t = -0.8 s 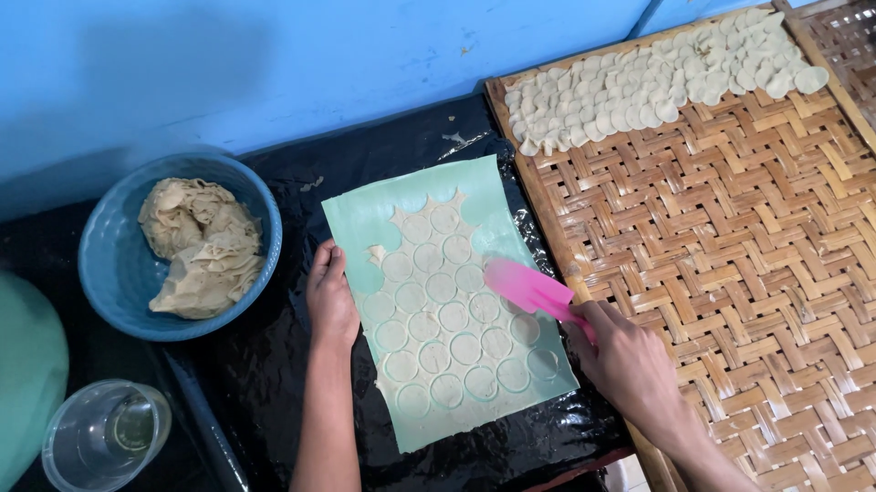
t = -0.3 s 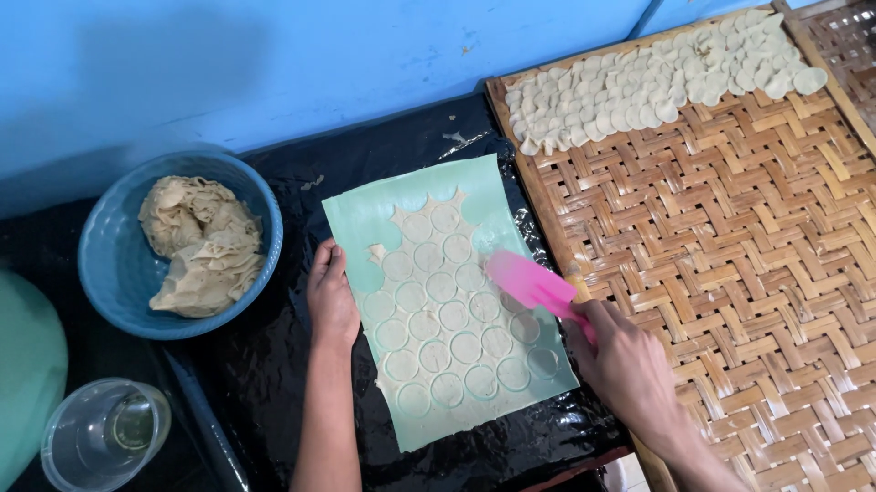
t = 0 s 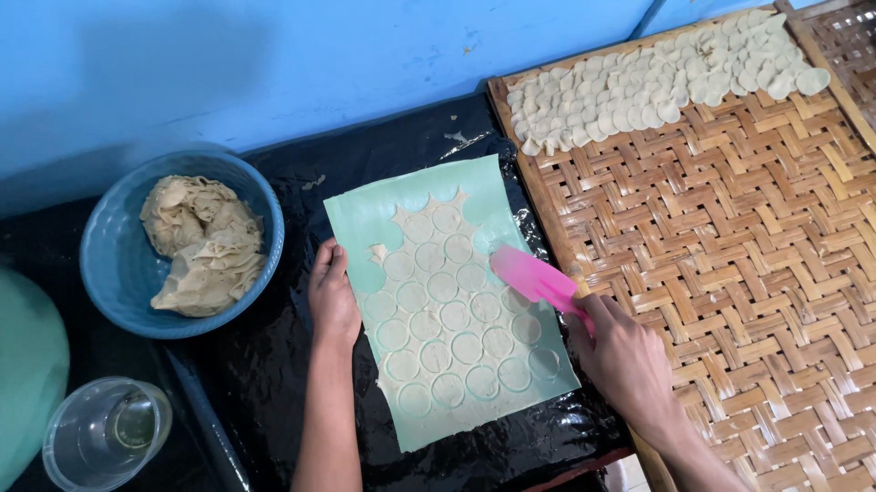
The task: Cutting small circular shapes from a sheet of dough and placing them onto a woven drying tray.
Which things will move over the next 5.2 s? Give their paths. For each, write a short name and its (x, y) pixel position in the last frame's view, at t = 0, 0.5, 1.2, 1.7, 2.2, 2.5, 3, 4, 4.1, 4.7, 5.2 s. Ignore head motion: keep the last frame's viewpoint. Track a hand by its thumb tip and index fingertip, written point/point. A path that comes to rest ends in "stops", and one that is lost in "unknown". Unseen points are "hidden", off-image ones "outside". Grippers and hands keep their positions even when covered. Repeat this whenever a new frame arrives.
pink plastic spatula: (538, 283) (535, 284) (513, 276) (716, 151) (724, 134) (724, 127) (606, 187) (519, 266) (519, 272) (541, 234) (511, 253)
small dough circle: (471, 277) (471, 277) (470, 264) (685, 121) (709, 107) (697, 105) hidden hidden hidden hidden hidden
right hand: (569, 318)/(580, 311) (566, 320)/(579, 312) (555, 312)/(553, 313) (721, 194)/(727, 198) (728, 164)/(736, 170) (738, 165)/(751, 160) (638, 229)/(645, 220) (554, 300)/(569, 294) (554, 308)/(567, 300) (571, 273)/(585, 273) (542, 292)/(555, 281)

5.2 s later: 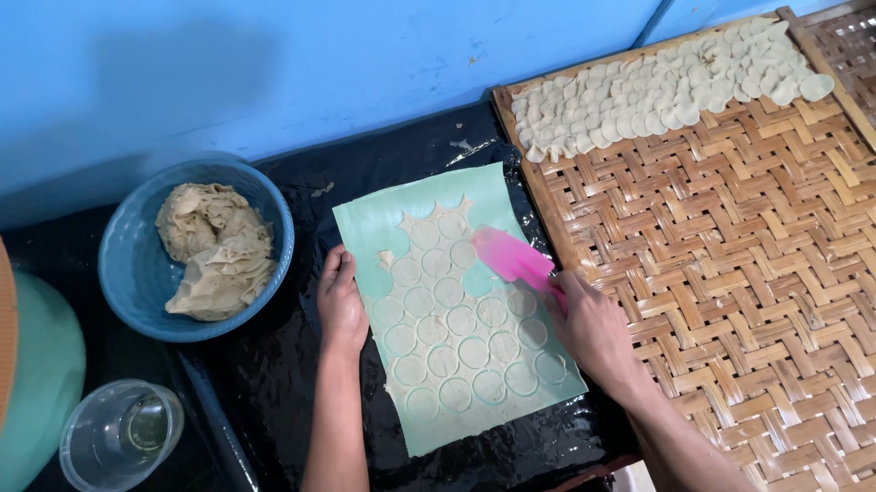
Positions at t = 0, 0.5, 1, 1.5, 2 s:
pink plastic spatula: (515, 260) (507, 259) (670, 184) (739, 132) (745, 136)
small dough circle: (464, 254) (462, 251) (634, 156) (709, 103) (723, 108)
right hand: (545, 298)/(558, 287) (544, 296)/(546, 293) (680, 227)/(690, 229) (742, 166)/(751, 175) (758, 173)/(767, 168)

